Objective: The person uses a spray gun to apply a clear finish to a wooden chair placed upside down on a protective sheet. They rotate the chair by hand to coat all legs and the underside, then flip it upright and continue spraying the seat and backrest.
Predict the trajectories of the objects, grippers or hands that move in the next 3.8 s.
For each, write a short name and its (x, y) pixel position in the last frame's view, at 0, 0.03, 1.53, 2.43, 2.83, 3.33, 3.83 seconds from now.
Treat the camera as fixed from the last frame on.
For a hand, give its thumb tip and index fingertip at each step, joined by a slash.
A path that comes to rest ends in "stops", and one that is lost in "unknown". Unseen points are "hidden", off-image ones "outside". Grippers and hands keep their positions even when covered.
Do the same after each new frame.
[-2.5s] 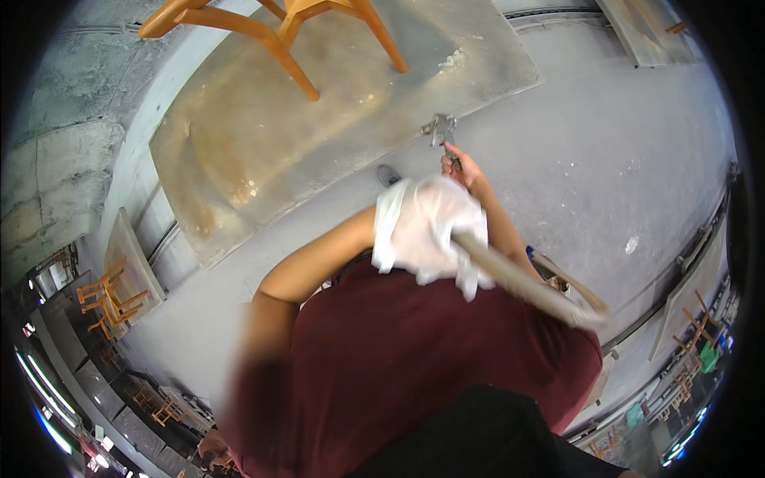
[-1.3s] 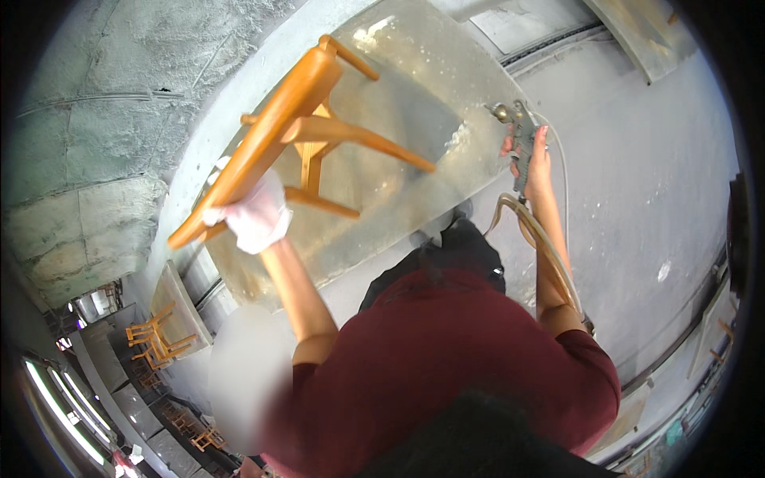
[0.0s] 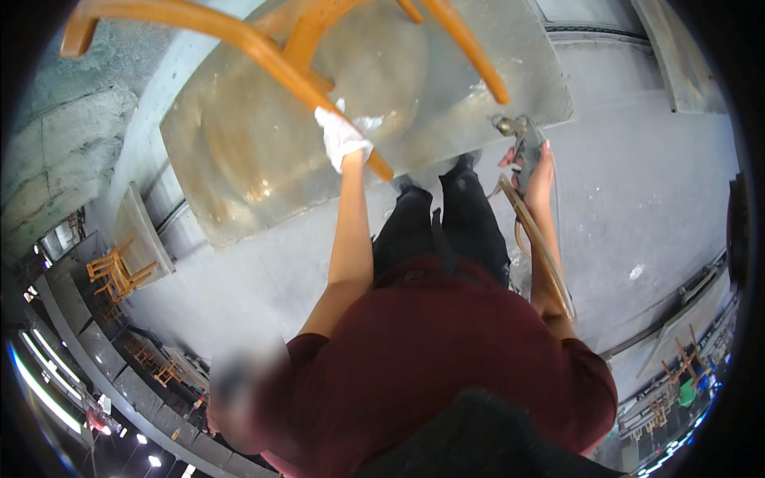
wooden chair frame: (313, 22) (310, 22) outside outside outside outside outside
metal spray gun: (525, 140) (518, 138) (376, 53) (440, 70) (411, 51) outside outside
translucent twin spray hose: (544, 253) (537, 255) (450, 178) (442, 182) (482, 239) (488, 292) (479, 239)
left hand: (323, 111)/(323, 105) (322, 107)/(323, 100) (292, 88)/(289, 80) (290, 83)/(289, 80) (320, 90)/(325, 87) (349, 98)/(353, 91) (356, 97)/(357, 106)
right hand: (545, 141)/(516, 143) (537, 136)/(508, 140) (386, 51)/(373, 59) (457, 66)/(431, 63) (421, 62)/(412, 69) (389, 37)/outside outside

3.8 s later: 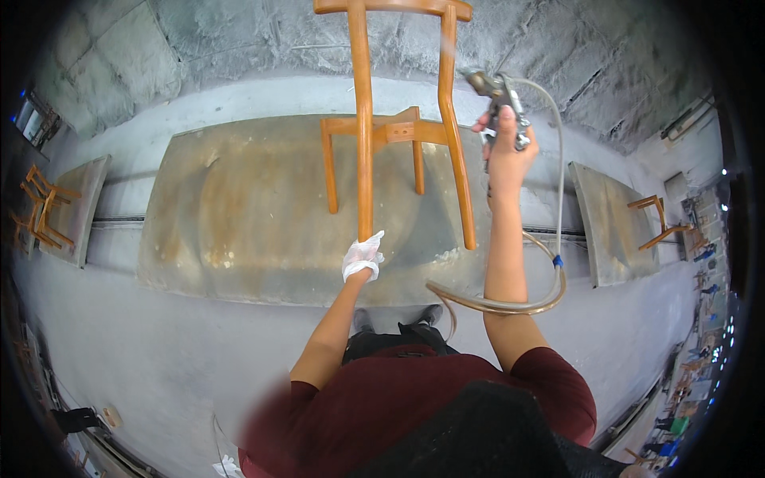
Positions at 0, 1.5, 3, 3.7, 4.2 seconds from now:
wooden chair frame: (397, 127) (376, 191) stops
metal spray gun: (500, 99) (547, 282) (505, 219) (497, 241) (538, 242)
translucent twin spray hose: (520, 308) (528, 372) (563, 333) (567, 342) (584, 347)
left hand: (381, 231)/(373, 241) (468, 307)/(469, 284) (541, 344)/(527, 340) (546, 350)/(533, 346) (551, 358)/(538, 354)
right hand: (501, 106)/(492, 102) (568, 285)/(542, 280) (523, 212)/(497, 213) (512, 224)/(489, 235) (556, 233)/(529, 238)

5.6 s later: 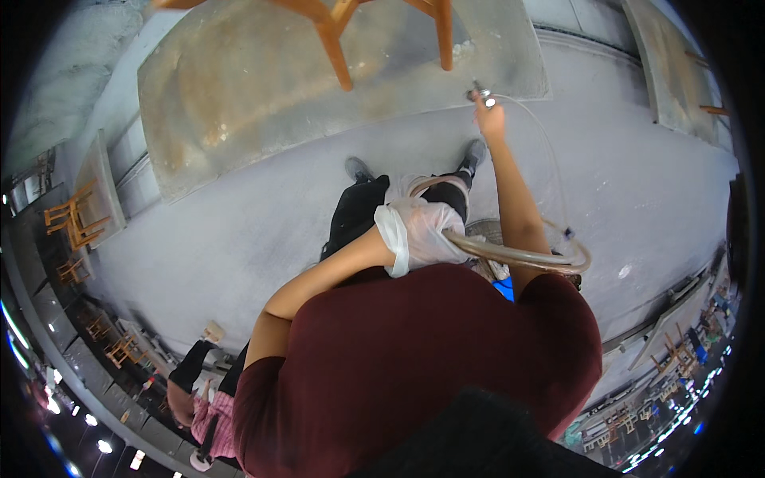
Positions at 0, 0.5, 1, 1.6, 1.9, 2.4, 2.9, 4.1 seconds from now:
wooden chair frame: (344, 10) (344, 10) (344, 10) (344, 10) (344, 10) (344, 10) (344, 10) outside
metal spray gun: (482, 96) (487, 103) (450, 90) (464, 76) (419, 100) (325, 108) (304, 191) (419, 162)
translucent twin spray hose: (538, 259) (450, 412) (465, 322) (494, 275) (456, 258) (380, 231) (233, 390) (335, 322)
left hand: (463, 253)/(447, 247) (373, 288)/(363, 277) (371, 277)/(376, 256) (426, 263)/(410, 250) (374, 253)/(366, 241) (250, 234)/(251, 222) (234, 268)/(249, 250) outside
right hand: (475, 91)/(475, 101) (482, 129)/(487, 87) (449, 101)/(450, 98) (489, 75)/(452, 82) (428, 87)/(417, 94) (320, 114)/(332, 102) (288, 215)/(322, 181) (414, 161)/(408, 168)

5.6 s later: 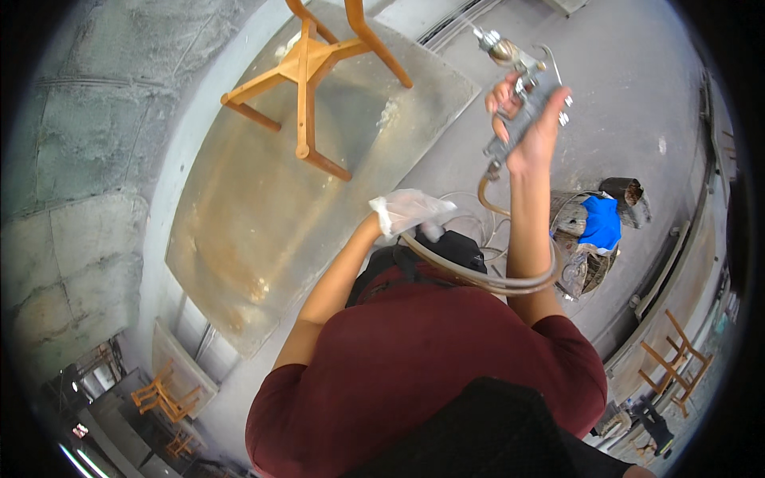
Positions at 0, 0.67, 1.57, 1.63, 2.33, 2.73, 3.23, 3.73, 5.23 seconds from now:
wooden chair frame: (306, 60) (306, 60) (306, 60) (306, 60) (306, 60) (306, 60) (292, 110) (311, 141) (287, 178)
metal spray gun: (526, 86) (458, 115) (399, 151) (395, 161) (348, 142) (340, 145) (420, 145) (474, 156) (455, 165)
translucent twin spray hose: (496, 283) (511, 250) (504, 245) (503, 245) (431, 214) (407, 219) (473, 200) (495, 260) (487, 273)
left hand: (442, 213)/(445, 209) (422, 251)/(413, 243) (439, 263)/(433, 254) (436, 262)/(430, 253) (379, 254)/(369, 242) (358, 257)/(349, 247) (294, 155)/(288, 158) (361, 197)/(364, 198) (393, 258)/(395, 254)
right hand: (564, 90)/(503, 81) (454, 112)/(451, 123) (405, 149)/(399, 166) (399, 153)/(392, 172) (355, 132)/(344, 147) (340, 135)/(335, 145) (416, 150)/(419, 157) (470, 162)/(472, 166) (457, 152)/(449, 166)

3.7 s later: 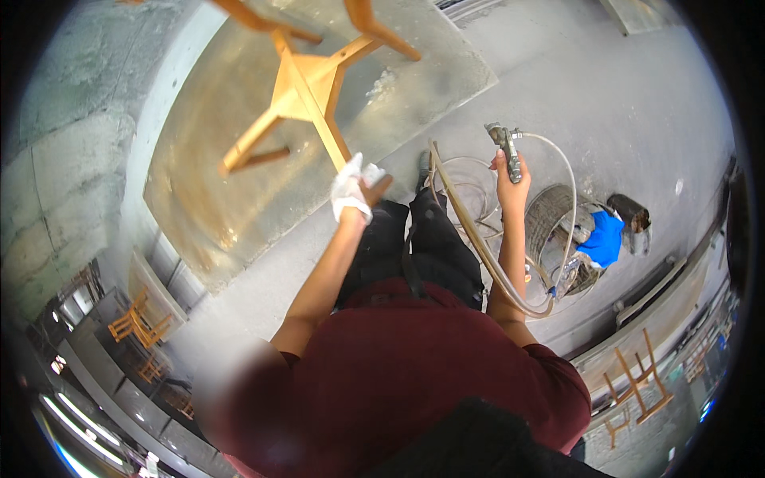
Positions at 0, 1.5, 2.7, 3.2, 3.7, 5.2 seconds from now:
wooden chair frame: (304, 86) (278, 57) stops
metal spray gun: (506, 146) (477, 144) (382, 187) (380, 183) (284, 217) (194, 88)
translucent twin spray hose: (496, 272) (484, 285) (474, 321) (416, 340) (323, 392) (316, 331)
left hand: (357, 158)/(360, 157) (383, 247)/(385, 241) (387, 313)/(392, 295) (319, 346)/(324, 328) (255, 329)/(256, 317) (282, 282)/(281, 265)
right hand: (500, 152)/(499, 155) (484, 131)/(469, 142) (379, 185)/(378, 194) (368, 182)/(372, 189) (275, 226)/(293, 215) (195, 105)/(202, 81)

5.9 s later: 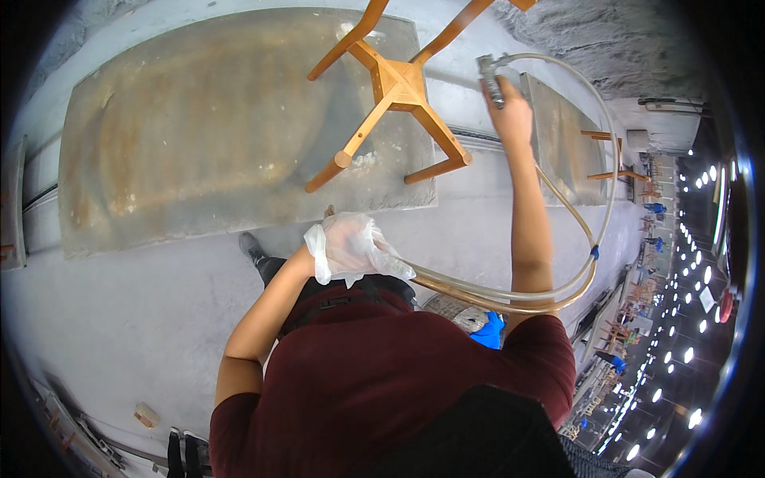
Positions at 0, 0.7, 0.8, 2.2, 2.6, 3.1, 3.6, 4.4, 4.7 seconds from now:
metal spray gun: (490, 76) (397, 193) (400, 180) (413, 168) (436, 132) outside outside (603, 91) (498, 94)
translucent twin spray hose: (514, 301) (411, 294) (396, 281) (457, 305) (459, 290) (501, 325) (469, 326) (549, 261) (512, 236)
left hand: (379, 270)/(375, 254) (357, 271)/(351, 258) (358, 258)/(351, 251) (414, 278)/(414, 259) (412, 278)/(421, 254) (375, 282)/(378, 268) (336, 278)/(332, 275) (488, 243)/(471, 243) (463, 239)/(455, 227)
right hand: (482, 88)/(496, 80) (428, 199)/(398, 181) (423, 195)/(401, 169) (441, 165)/(406, 158) (468, 134)/(430, 118) (423, 11)/(438, 4) outside (626, 100)/(594, 77) (522, 96)/(491, 87)

